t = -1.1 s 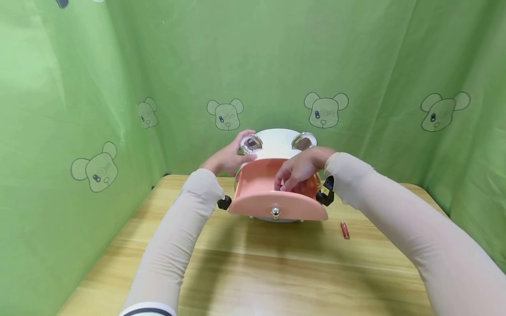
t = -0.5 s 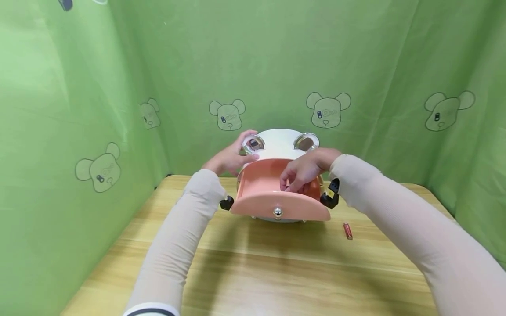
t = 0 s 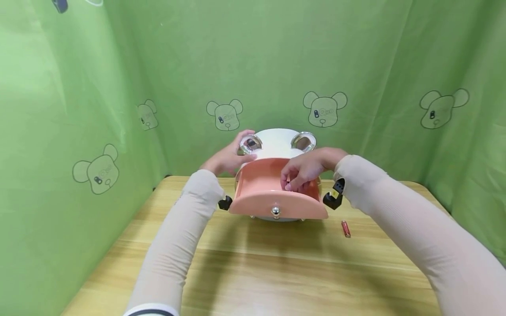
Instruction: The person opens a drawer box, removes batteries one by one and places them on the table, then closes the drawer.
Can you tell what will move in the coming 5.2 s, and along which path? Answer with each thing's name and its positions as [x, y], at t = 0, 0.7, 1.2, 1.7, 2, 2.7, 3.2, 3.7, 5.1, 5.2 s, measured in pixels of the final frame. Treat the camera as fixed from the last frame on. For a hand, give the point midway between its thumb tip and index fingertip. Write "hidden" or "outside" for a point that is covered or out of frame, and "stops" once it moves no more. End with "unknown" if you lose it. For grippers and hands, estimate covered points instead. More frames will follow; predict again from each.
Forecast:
dark blue battery: hidden [288, 188] [285, 186] [286, 183] [287, 182] [288, 178] [293, 176] [298, 174] [323, 175] [325, 175]
right hand: [300, 190] [298, 187] [298, 195] [302, 192] [301, 188] [298, 183] [303, 182] [306, 180] [331, 181] [333, 181]

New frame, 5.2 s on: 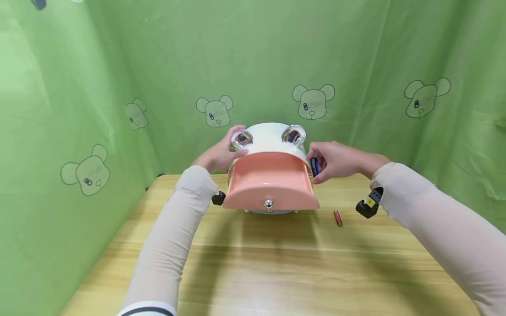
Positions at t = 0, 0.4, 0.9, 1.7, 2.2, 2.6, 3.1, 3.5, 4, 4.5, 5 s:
dark blue battery: [315, 167] [320, 168] [324, 171] [331, 177] [335, 182] [337, 189] [340, 198] [341, 203] [344, 210] [346, 214] [346, 216]
right hand: [322, 173] [327, 173] [331, 175] [337, 182] [341, 186] [343, 193] [346, 201] [347, 206] [350, 213] [352, 217] [352, 219]

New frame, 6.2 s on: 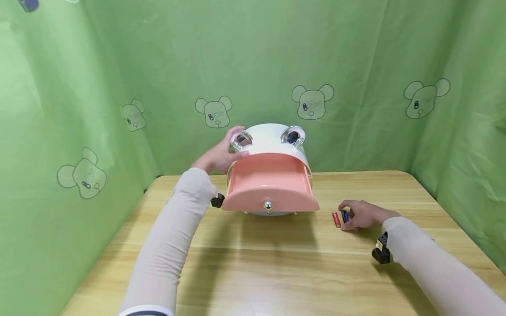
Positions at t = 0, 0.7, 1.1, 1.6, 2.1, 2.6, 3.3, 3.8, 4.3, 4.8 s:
pink drawer: [270, 188] [270, 188] [270, 188] [270, 188] [270, 188] [270, 182] [270, 174] [269, 170] stops
right hand: [351, 218] [326, 227] [298, 252] [275, 221] [274, 208] [275, 198] [277, 184] [276, 177] [276, 175] [276, 173]

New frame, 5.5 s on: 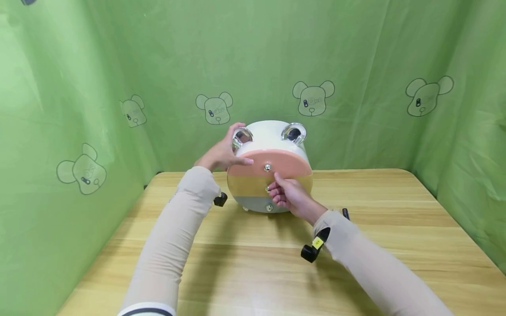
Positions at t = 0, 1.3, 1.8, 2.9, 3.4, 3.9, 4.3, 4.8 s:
yellow drawer: [264, 187] [270, 188] [271, 193] [272, 206] [272, 209] stops
right hand: [283, 180] [276, 190] [278, 199] [277, 222] [277, 228] [277, 233] [277, 233] [269, 256]

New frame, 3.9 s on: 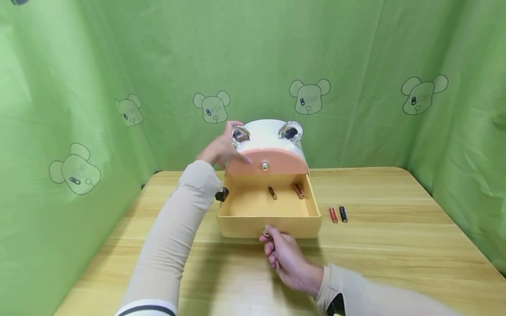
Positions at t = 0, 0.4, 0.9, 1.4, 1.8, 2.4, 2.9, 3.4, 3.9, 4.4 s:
right hand: [274, 231] [274, 231] [267, 253] [268, 234] [272, 202] [276, 186] [278, 187] [279, 192] [278, 196] [279, 200]

